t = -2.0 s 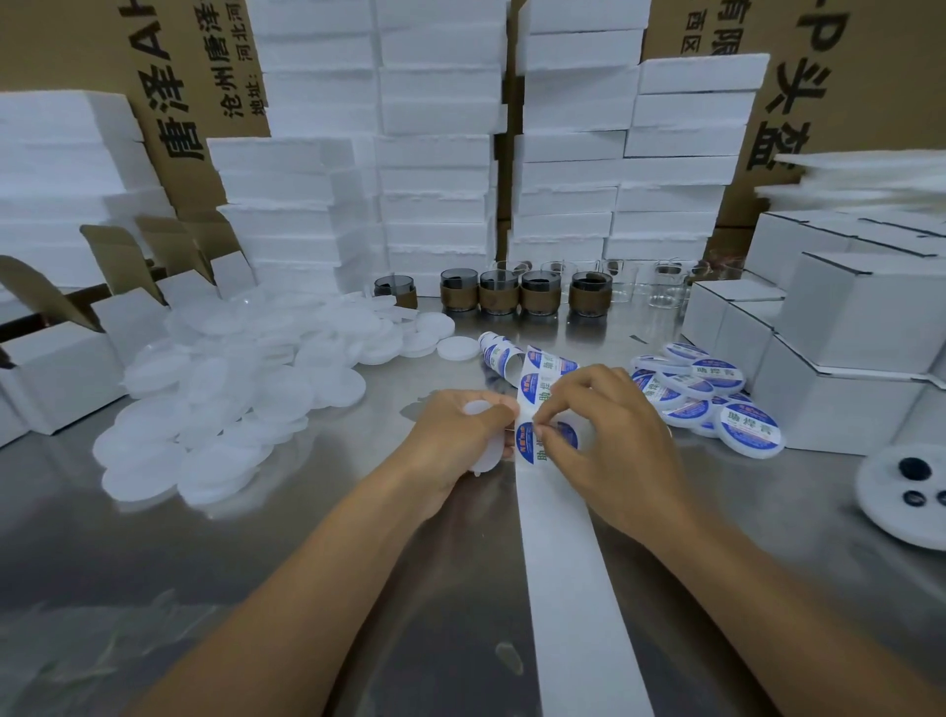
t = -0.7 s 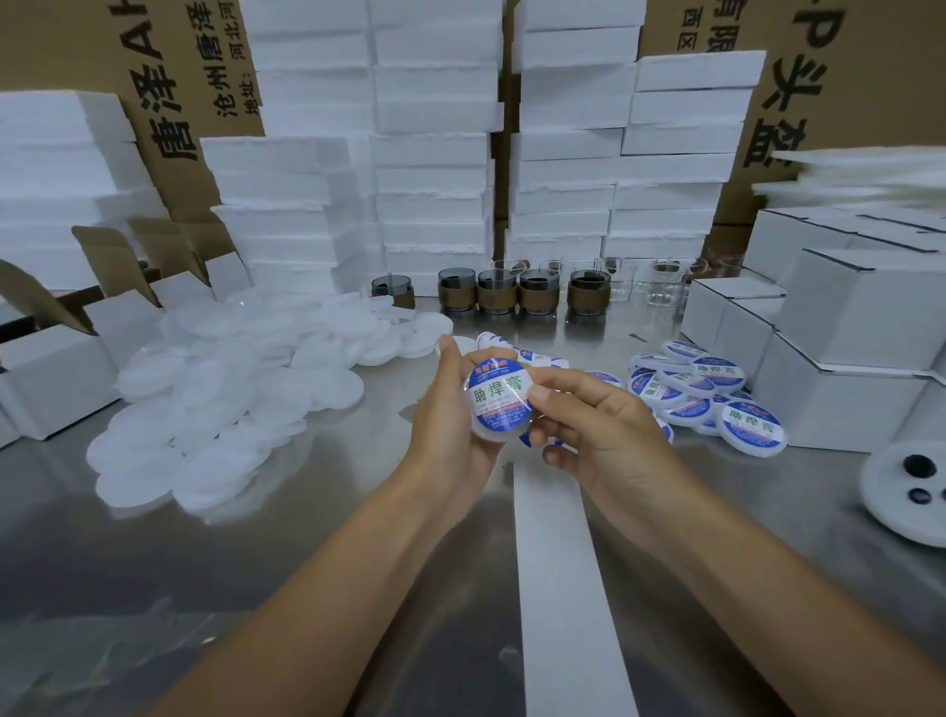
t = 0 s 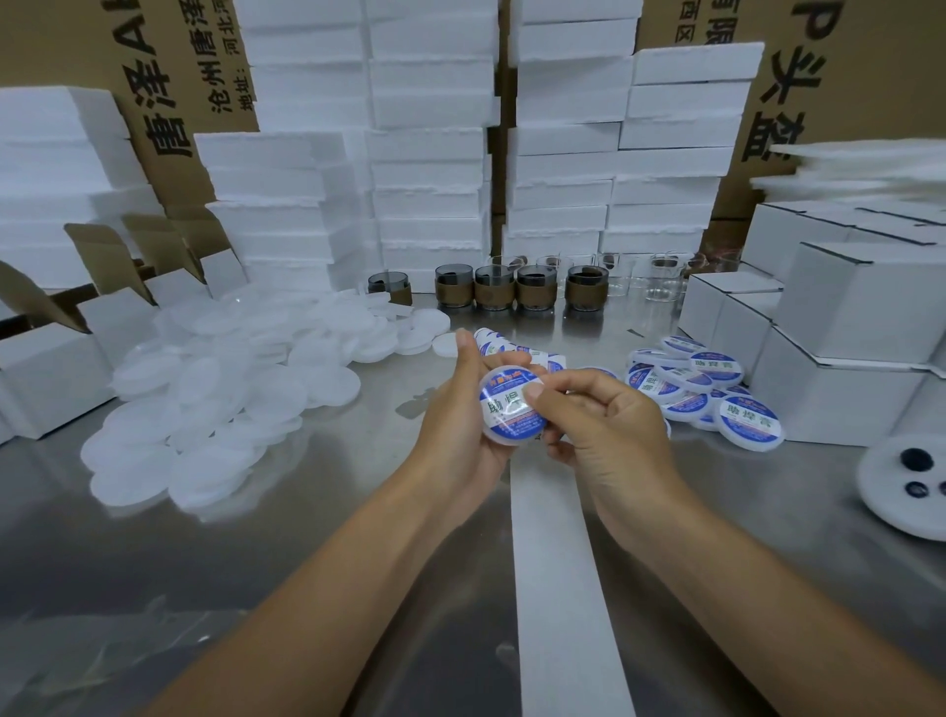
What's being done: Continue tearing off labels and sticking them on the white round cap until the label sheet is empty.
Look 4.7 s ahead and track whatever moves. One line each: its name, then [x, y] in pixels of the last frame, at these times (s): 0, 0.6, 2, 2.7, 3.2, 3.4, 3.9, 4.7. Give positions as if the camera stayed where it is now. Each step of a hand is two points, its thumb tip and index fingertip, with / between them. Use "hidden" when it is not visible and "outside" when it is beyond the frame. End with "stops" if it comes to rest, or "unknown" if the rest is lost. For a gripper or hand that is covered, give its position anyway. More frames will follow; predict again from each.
white round cap: [511, 405] [521, 402] [534, 401] [547, 376] [533, 370] [534, 371] [675, 331] hidden
round blue and white label: [513, 402] [521, 401] [534, 401] [547, 376] [533, 370] [534, 371] [675, 331] hidden
left hand: [467, 332]/[530, 363] [537, 377]/[555, 356] [533, 366]/[556, 351] [560, 402]/[548, 358] [532, 370]/[532, 355] [531, 371]/[533, 357] [499, 375]/[503, 358] [382, 381]/[374, 350]
right hand: [521, 383]/[530, 386] [534, 382]/[541, 387] [546, 370]/[536, 393] [561, 361]/[555, 365] [536, 384]/[553, 341] [551, 374]/[555, 334] [690, 343]/[691, 326] [708, 367]/[706, 345]

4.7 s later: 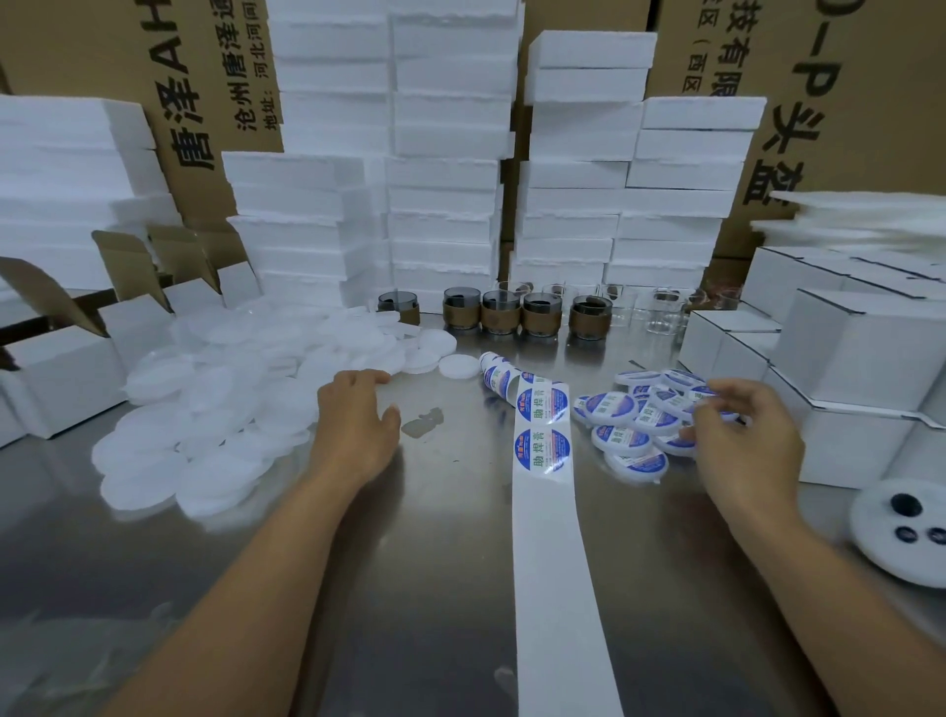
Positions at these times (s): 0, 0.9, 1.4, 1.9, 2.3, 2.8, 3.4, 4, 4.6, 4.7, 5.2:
long white label backing strip: [550, 547] [550, 547] [550, 547] [550, 547] [558, 541] [547, 536] [547, 530] [534, 526] [545, 539] stops
white round cap: hidden [470, 393] [537, 423] [488, 425] [475, 428] [483, 432] [492, 433] [482, 427] [496, 412] [518, 417] [531, 422]
round blue and white label: [541, 449] [541, 449] [541, 449] [541, 449] [542, 446] [541, 434] [550, 436] [537, 439] [544, 401] [533, 409] [533, 419]
left hand: [389, 400]/[383, 368] [509, 408]/[458, 317] [554, 429]/[523, 359] [500, 406]/[512, 392] [485, 406]/[490, 394] [526, 425]/[508, 392] [532, 434]/[529, 399] [527, 409]/[513, 396] [464, 348]/[510, 370] [476, 351]/[536, 372] [506, 355]/[554, 377]
right hand: [707, 404]/[705, 382] [609, 411]/[601, 407] [556, 421]/[555, 402] [576, 423]/[573, 406] [554, 439]/[574, 392] [555, 431]/[568, 392] [546, 434]/[549, 402] [540, 407]/[551, 445] [573, 400]/[553, 397] [557, 406]/[538, 399] [542, 409]/[552, 410]

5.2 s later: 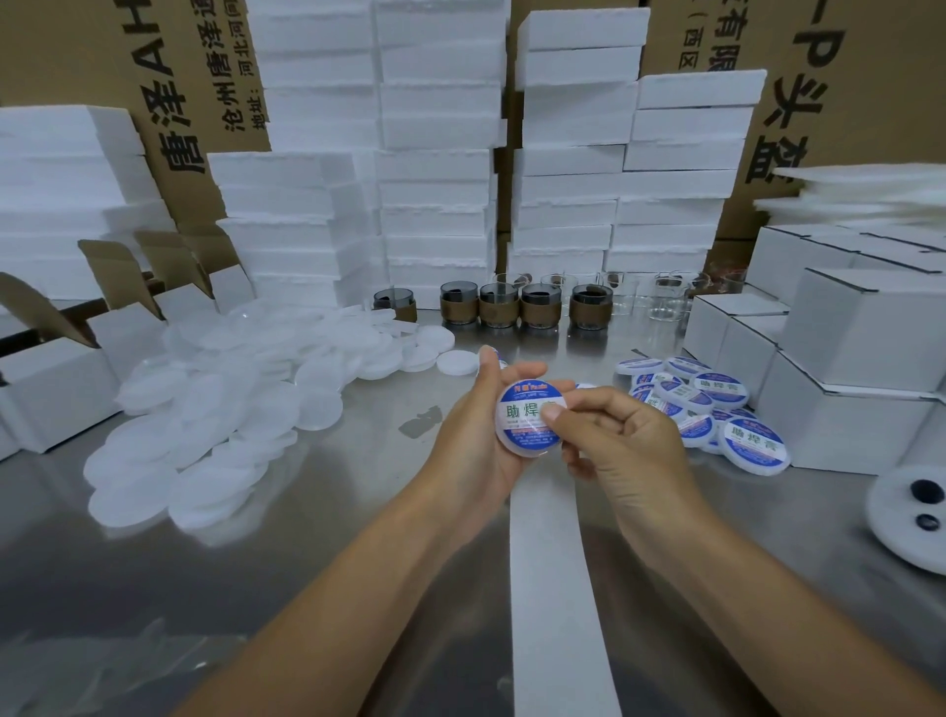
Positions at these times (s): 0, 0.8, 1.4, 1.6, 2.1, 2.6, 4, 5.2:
white round cap: [529, 418] [536, 418] [541, 419] [545, 423] [543, 423] [552, 427] [544, 406] [694, 392]
round blue and white label: [531, 415] [537, 416] [541, 419] [545, 423] [543, 423] [551, 427] [544, 406] [694, 390]
left hand: [500, 351]/[551, 371] [529, 425]/[561, 375] [551, 415]/[568, 374] [549, 404]/[573, 379] [544, 396]/[571, 377] [547, 397]/[575, 395] [532, 384]/[548, 394] [422, 386]/[427, 378]
right hand: [540, 404]/[550, 405] [546, 407]/[555, 413] [547, 410]/[562, 413] [557, 398]/[569, 419] [555, 399]/[578, 417] [563, 394]/[550, 425] [565, 401]/[554, 392] [695, 404]/[687, 402]

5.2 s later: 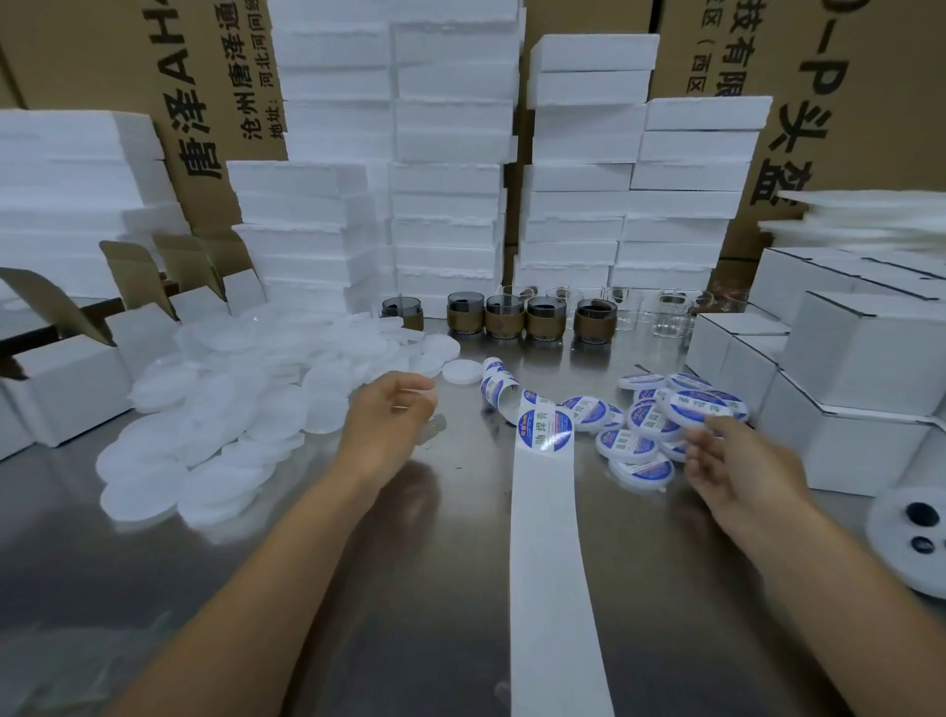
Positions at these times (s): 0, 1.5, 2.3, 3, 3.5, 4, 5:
long white label backing strip: [545, 547] [545, 547] [545, 547] [524, 535] stops
white round cap: hidden [540, 420] [488, 426] [484, 437] [494, 434] [504, 438] [506, 439]
left hand: [428, 393]/[433, 386] [512, 403]/[541, 388] [492, 396]/[513, 393] [529, 422]/[530, 418] [536, 431]/[545, 409] [543, 441]/[550, 423] [549, 442]/[553, 422]
right hand: [696, 420]/[688, 418] [551, 429]/[538, 420] [576, 428]/[563, 396] [563, 418]/[549, 401] [558, 430]/[560, 388] [560, 436]/[563, 411] [569, 434]/[569, 420]

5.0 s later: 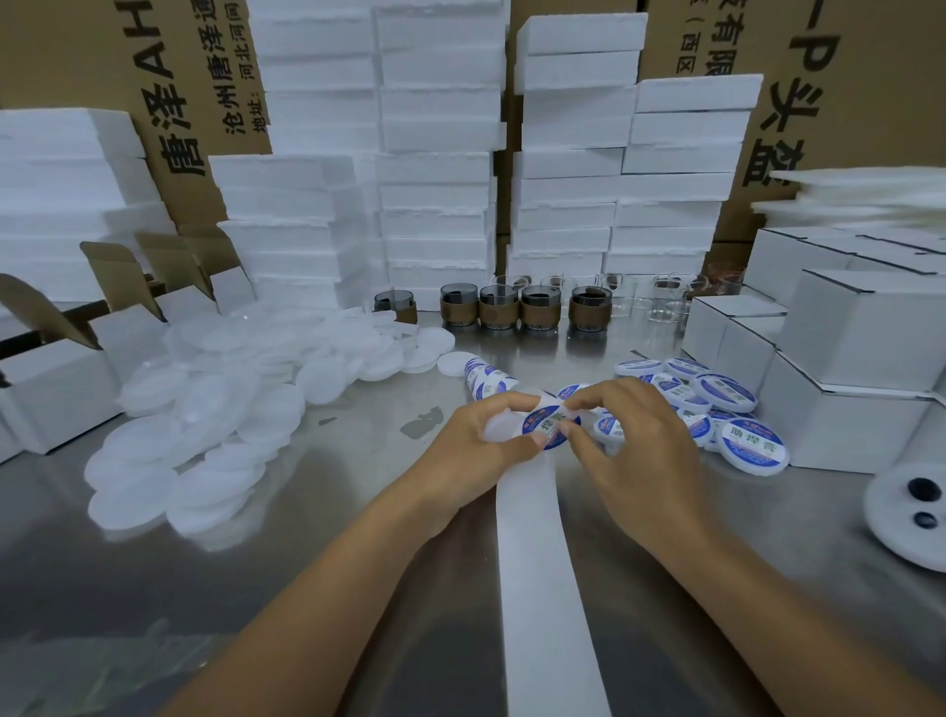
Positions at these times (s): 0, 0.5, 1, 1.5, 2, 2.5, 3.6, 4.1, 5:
white round cap: [504, 430] [486, 439] [468, 426] [495, 413] [524, 426] [528, 429] [545, 420] [549, 431] [546, 405]
round blue and white label: [548, 426] [538, 433] [573, 403] [523, 419] [525, 424] [528, 427] [545, 420] [548, 431] [546, 405]
left hand: [548, 432]/[552, 410] [527, 406]/[533, 414] [492, 390]/[502, 402] [451, 344]/[523, 374] [489, 349]/[552, 387] [552, 405]/[563, 390] [552, 396]/[577, 380] [545, 391]/[581, 390] [544, 391]/[554, 397]
right hand: [568, 423]/[568, 409] [565, 434]/[561, 431] [590, 404]/[591, 414] [545, 419]/[549, 422] [531, 416]/[545, 420] [535, 419]/[553, 422] [563, 394]/[572, 411] [559, 394]/[583, 423] [554, 402]/[549, 410]

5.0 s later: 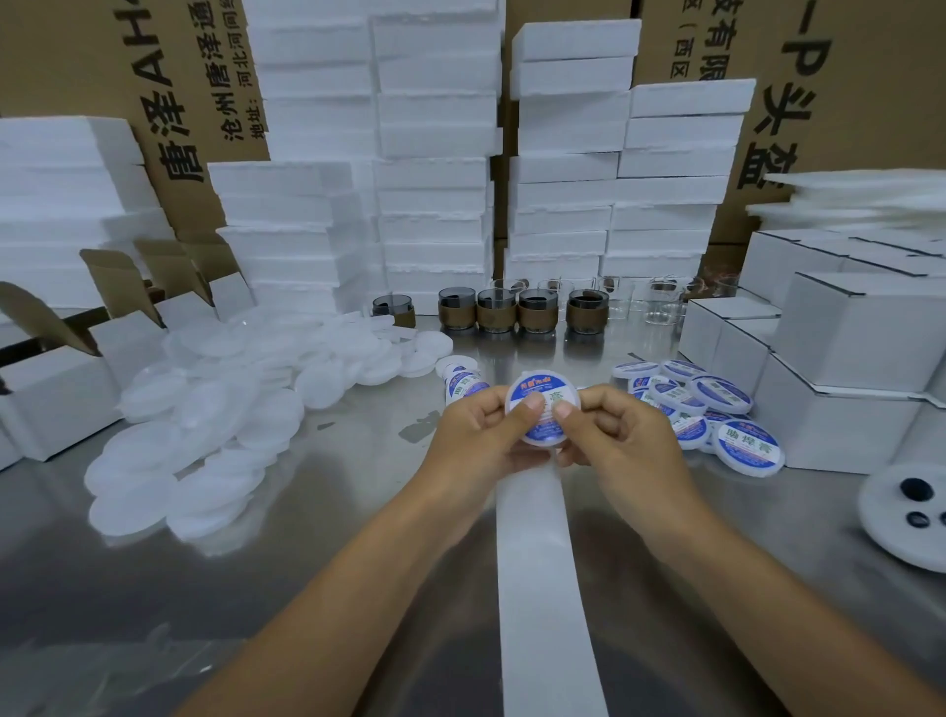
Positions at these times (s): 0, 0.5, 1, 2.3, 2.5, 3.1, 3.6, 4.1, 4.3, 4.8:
white round cap: hidden hidden hidden hidden hidden [423, 354] [541, 420] [494, 422] [459, 417] [459, 445]
left hand: [540, 394]/[551, 400] [564, 431]/[551, 401] [535, 403]/[540, 386] [360, 358]/[357, 342] [346, 375]/[327, 347] [452, 366]/[424, 317] [577, 439]/[539, 361] [508, 386]/[529, 378] [472, 384]/[486, 373] [492, 406]/[501, 417]
right hand: [551, 405]/[546, 413] [571, 390]/[561, 404] [541, 415]/[550, 396] [601, 427]/[601, 418] [591, 429]/[590, 420] [585, 428]/[580, 419] [561, 406]/[548, 403] [550, 405]/[543, 409] [545, 429]/[534, 417] [555, 409]/[531, 408]

